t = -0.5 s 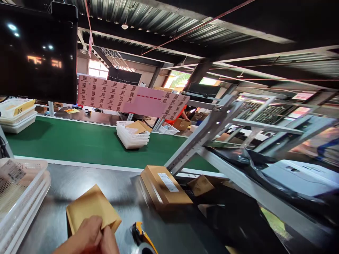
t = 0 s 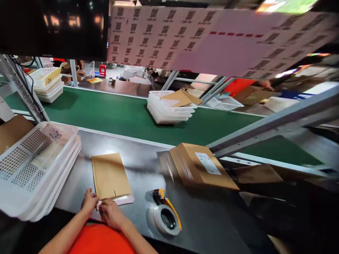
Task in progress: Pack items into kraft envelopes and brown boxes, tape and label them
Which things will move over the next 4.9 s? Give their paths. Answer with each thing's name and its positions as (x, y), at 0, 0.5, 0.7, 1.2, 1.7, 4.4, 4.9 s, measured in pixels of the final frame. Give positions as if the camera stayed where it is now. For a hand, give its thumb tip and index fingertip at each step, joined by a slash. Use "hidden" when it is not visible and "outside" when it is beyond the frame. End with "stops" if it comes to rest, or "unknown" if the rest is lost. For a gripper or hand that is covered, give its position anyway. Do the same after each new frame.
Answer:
kraft padded envelope: (111, 178) (106, 180) (104, 180) (110, 189) (113, 195) hidden (112, 185)
white adhesive liner strip: (118, 201) (114, 204) (114, 203) (125, 234) hidden hidden hidden
white shipping label: (53, 131) (53, 131) (53, 131) hidden hidden (45, 134) (74, 166)
right hand: (104, 218)/(99, 214) (93, 209)/(93, 210) (94, 208)/(93, 210) (137, 252)/outside unknown

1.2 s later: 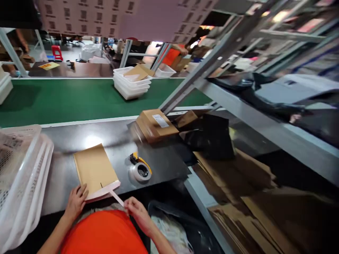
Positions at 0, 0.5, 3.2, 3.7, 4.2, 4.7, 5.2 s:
white shipping label: hidden hidden outside (52, 166) (110, 188) (103, 191) (100, 195)
left hand: (82, 199)/(89, 192) (75, 198)/(82, 194) unknown

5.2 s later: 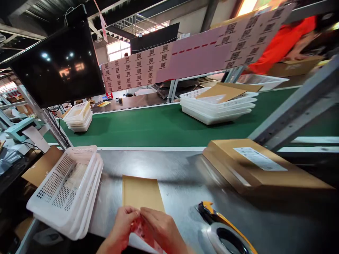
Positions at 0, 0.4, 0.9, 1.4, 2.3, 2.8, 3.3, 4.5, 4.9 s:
white shipping label: (146, 234) (150, 243) (152, 230) (141, 219) (145, 219) (144, 217) hidden (143, 221) (143, 221)
left hand: (143, 211)/(141, 215) (148, 222)/(144, 229) (106, 229)/(108, 233) (126, 247)/(126, 250) outside outside outside (138, 223)/(139, 226) (138, 224)/(139, 225)
right hand: (144, 215)/(140, 219) (147, 226)/(143, 227) (159, 218)/(161, 218) (146, 209)/(145, 200) (150, 210)/(148, 196) (148, 212)/(147, 202) unknown

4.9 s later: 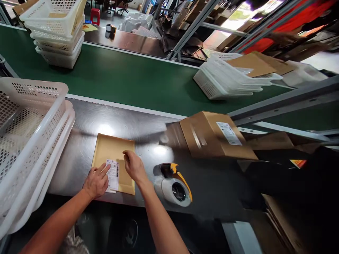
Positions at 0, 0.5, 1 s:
right hand: (123, 158)/(120, 154) (119, 163)/(118, 165) (120, 162)/(119, 162)

